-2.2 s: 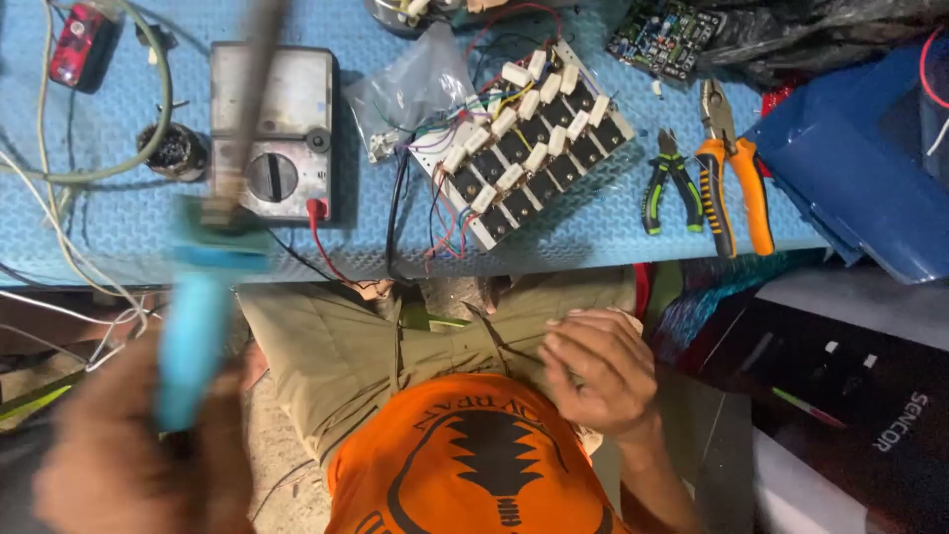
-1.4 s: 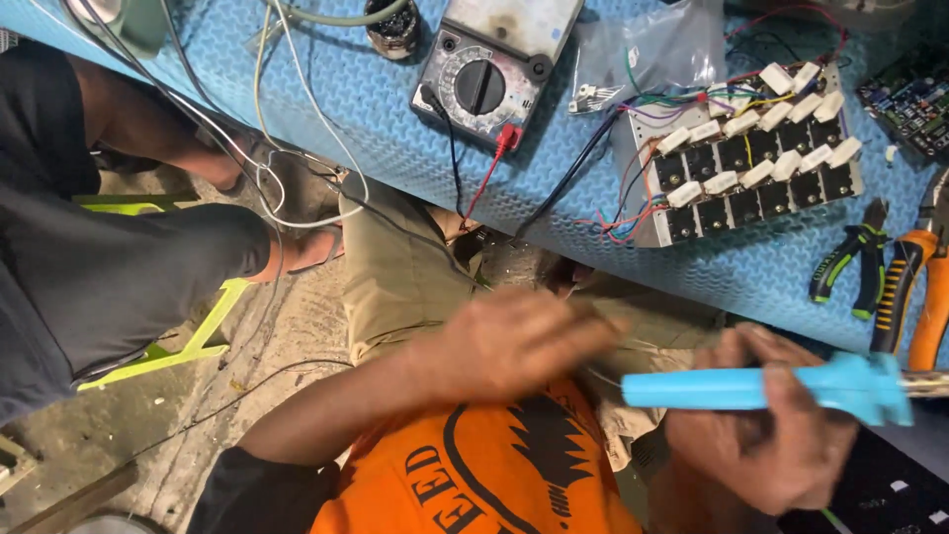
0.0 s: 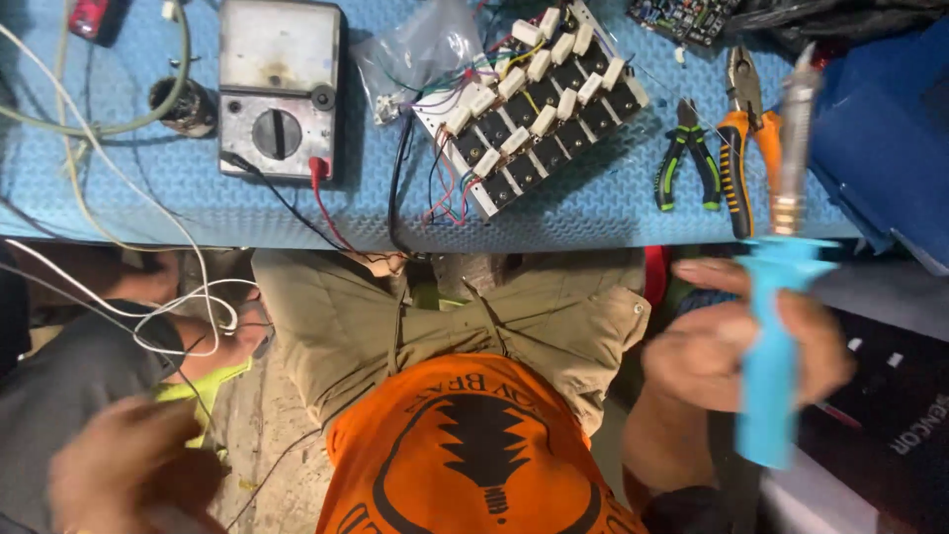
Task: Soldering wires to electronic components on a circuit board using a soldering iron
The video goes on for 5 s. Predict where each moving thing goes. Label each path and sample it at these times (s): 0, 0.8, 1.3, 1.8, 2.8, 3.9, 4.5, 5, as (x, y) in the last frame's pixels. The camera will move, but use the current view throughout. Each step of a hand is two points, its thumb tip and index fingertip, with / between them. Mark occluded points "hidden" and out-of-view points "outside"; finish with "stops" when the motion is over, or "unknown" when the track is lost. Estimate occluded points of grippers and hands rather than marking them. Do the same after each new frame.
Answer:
blue-handled soldering iron: (783, 267) (708, 221) (626, 158) (606, 143) (590, 134) stops
left hand: (178, 445)/(212, 414) (350, 197)/(358, 194) (472, 107)/(463, 112) (476, 111)/(462, 118) (480, 109)/(459, 112) (467, 96)/(446, 117) (479, 109)/(458, 114) (472, 111)/(456, 111)
right hand: (738, 325)/(784, 306) (775, 260)/(756, 223) (693, 151)/(665, 156) (664, 137)/(650, 145) (647, 117)/(626, 126) (648, 116)/(633, 127) (648, 111)/(631, 122) (648, 112)/(624, 124)

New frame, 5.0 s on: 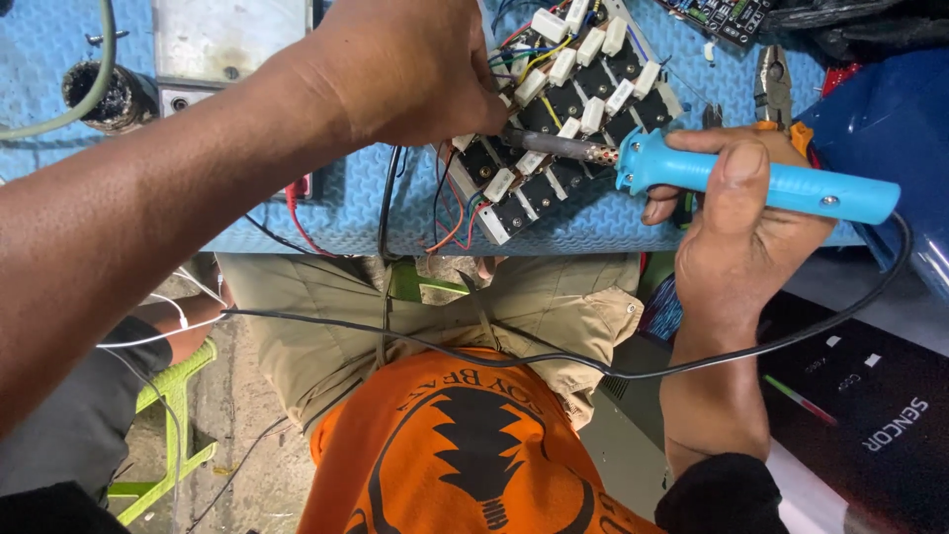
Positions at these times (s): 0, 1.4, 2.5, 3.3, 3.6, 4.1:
blue-handled soldering iron: (647, 162) (679, 236) (635, 236) (617, 245) (635, 216) (638, 212)
left hand: (488, 113)/(467, 111) (414, 206)/(395, 205) (409, 244)/(404, 226) (411, 224)/(412, 219) stops
right hand: (735, 158)/(682, 151) (633, 286)/(661, 262) (593, 252)/(602, 250) (637, 250)/(590, 219) (582, 225)/(589, 225) (589, 221)/(602, 220)

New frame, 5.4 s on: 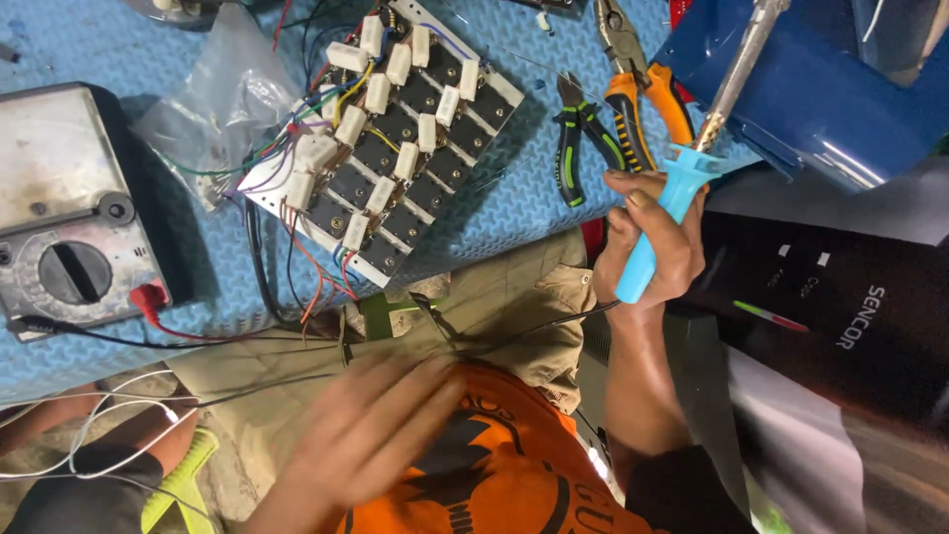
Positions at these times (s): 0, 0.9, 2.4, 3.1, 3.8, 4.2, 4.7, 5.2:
blue-handled soldering iron: (690, 171) (730, 183) (725, 246) (715, 240) (701, 228) (703, 209) (676, 207) (600, 211)
small resistor with wire leads: hidden hidden hidden hidden hidden hidden (628, 324) (612, 343)
left hand: (425, 424)/(445, 383) (512, 182)/(510, 171) (511, 184)/(521, 194) (513, 175)/(526, 187) (526, 177)/(523, 161) (528, 169)/(536, 154) (610, 324)/(619, 318) (599, 348)/(613, 341)
right hand: (623, 225)/(630, 202) (655, 205)/(658, 202) (660, 274)/(668, 263) (651, 270)/(659, 258) (637, 249)/(639, 245) (638, 233)/(644, 231) (603, 268)/(625, 223) (562, 293)/(568, 221)

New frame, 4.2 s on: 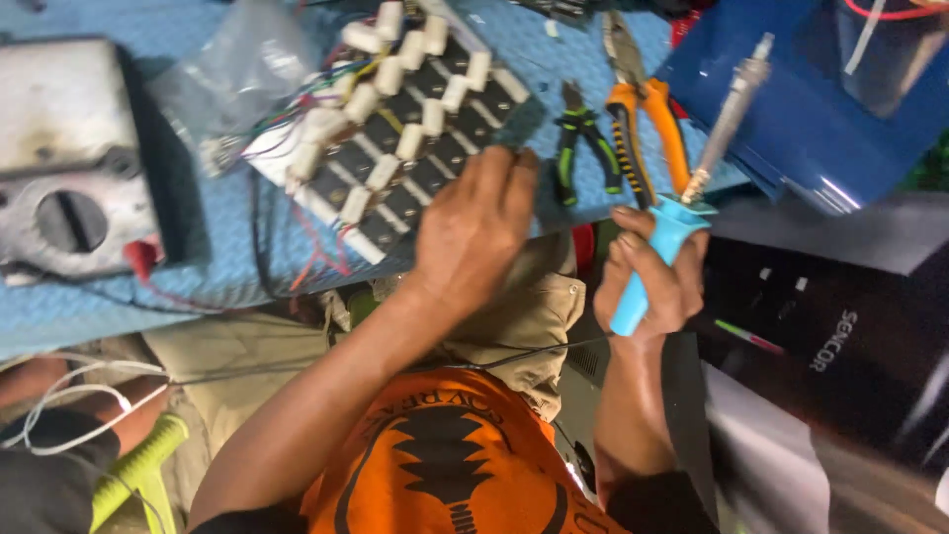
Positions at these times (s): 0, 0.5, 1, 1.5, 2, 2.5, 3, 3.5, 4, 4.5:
blue-handled soldering iron: (678, 221) (652, 216) (581, 212) (524, 154) (497, 96) (476, 72) (506, 87) (521, 102) (530, 106) (548, 117)
green and black wire cutters: (581, 133) (581, 133) (581, 133) (581, 133) (581, 141) (603, 212) (566, 247) (567, 259) (558, 246) (568, 253)
small resistor with wire leads: hidden (600, 320) (584, 338) (566, 292) (540, 226) (535, 193) (556, 200) (563, 207) (568, 211) (575, 218)
left hand: (517, 172)/(525, 158) (583, 319)/(592, 314) (571, 341)/(585, 336) (544, 295)/(554, 279) (524, 236)/(525, 221) (525, 206)/(522, 189) (544, 211)/(545, 195) (548, 218)/(552, 205) (556, 217)/(556, 209) (563, 226)/(565, 217)
right hand: (617, 240)/(622, 239) (581, 270)/(604, 227) (540, 290)/(551, 220) (558, 192)/(589, 160) (580, 174)/(606, 173) (640, 238)/(615, 188) (573, 259)/(564, 212) (543, 276)/(576, 233) (566, 262)/(556, 212) (556, 256)/(563, 217)

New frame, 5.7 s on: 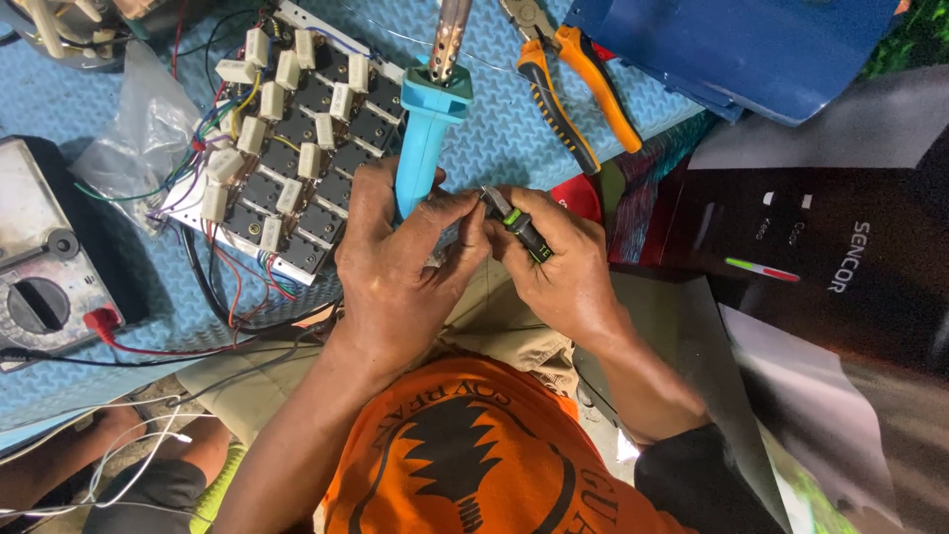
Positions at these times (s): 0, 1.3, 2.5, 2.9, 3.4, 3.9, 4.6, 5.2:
blue-handled soldering iron: (434, 102) (409, 116) (490, 179) (494, 194) (506, 251) (429, 245) (402, 246) (389, 235)
green and black wire cutters: (519, 224) (484, 133) (494, 115) stops
small resistor with wire leads: (480, 199) (462, 251) (509, 310) (503, 322) (497, 378) (449, 368) (434, 371) (426, 370)
thin silver solder wire: (482, 62) hidden hidden hidden hidden (320, 292) (276, 329) (263, 314)
left hand: (480, 209)/(469, 196) (457, 256)/(458, 248) (498, 323)/(502, 300) (497, 330)/(500, 316) (487, 383)/(490, 373) (430, 378)/(446, 360) (419, 373)/(429, 363) (417, 374)/(417, 361)
right hand: (496, 228)/(494, 191) (458, 135)/(472, 81) (538, 61)/(536, 54) (564, 67)/(558, 48) (577, 221)/(567, 206) (482, 323)/(510, 283) (454, 336)/(484, 284) (448, 326)/(474, 285)

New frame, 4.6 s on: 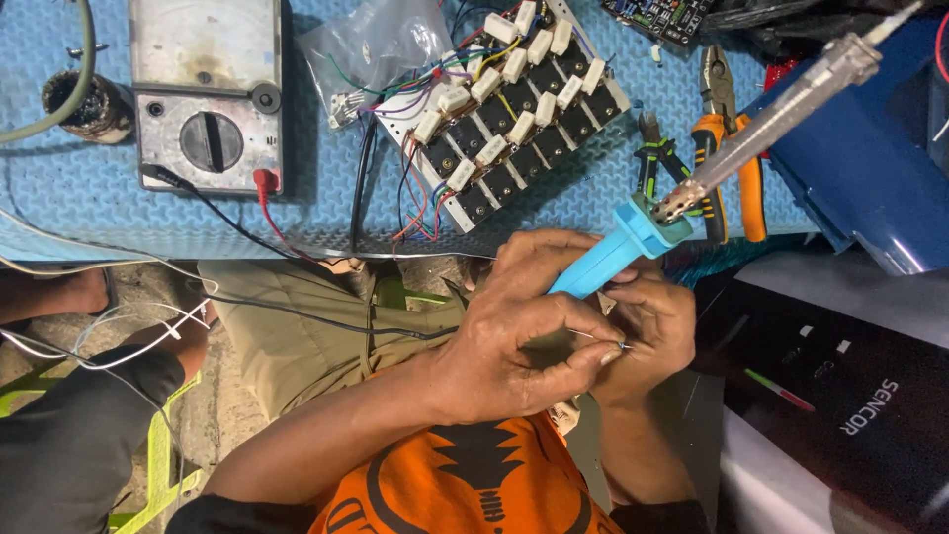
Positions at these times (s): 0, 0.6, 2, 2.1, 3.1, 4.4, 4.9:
blue-handled soldering iron: (647, 228) (640, 214) (671, 204) (666, 197) (736, 307) (700, 275) (690, 302)
small resistor with wire leads: (623, 346) (617, 342) (625, 319) (622, 317) (589, 287) (564, 279) (550, 282)
thin silver solder wire: (445, 255) (446, 238) (447, 235) (448, 236) (449, 232) (423, 245) (423, 242)
left hand: (609, 343)/(616, 337) (605, 342)/(608, 331) (606, 321)/(618, 310) (603, 316)/(615, 308) (584, 289)/(588, 283) (535, 293)/(539, 278) (537, 288)/(538, 263)
right hand: (596, 327)/(619, 295) (599, 316)/(619, 291) (593, 319)/(611, 299) (578, 312)/(610, 301) (598, 297)/(599, 289) (587, 282)/(582, 279) (572, 287)/(571, 286)

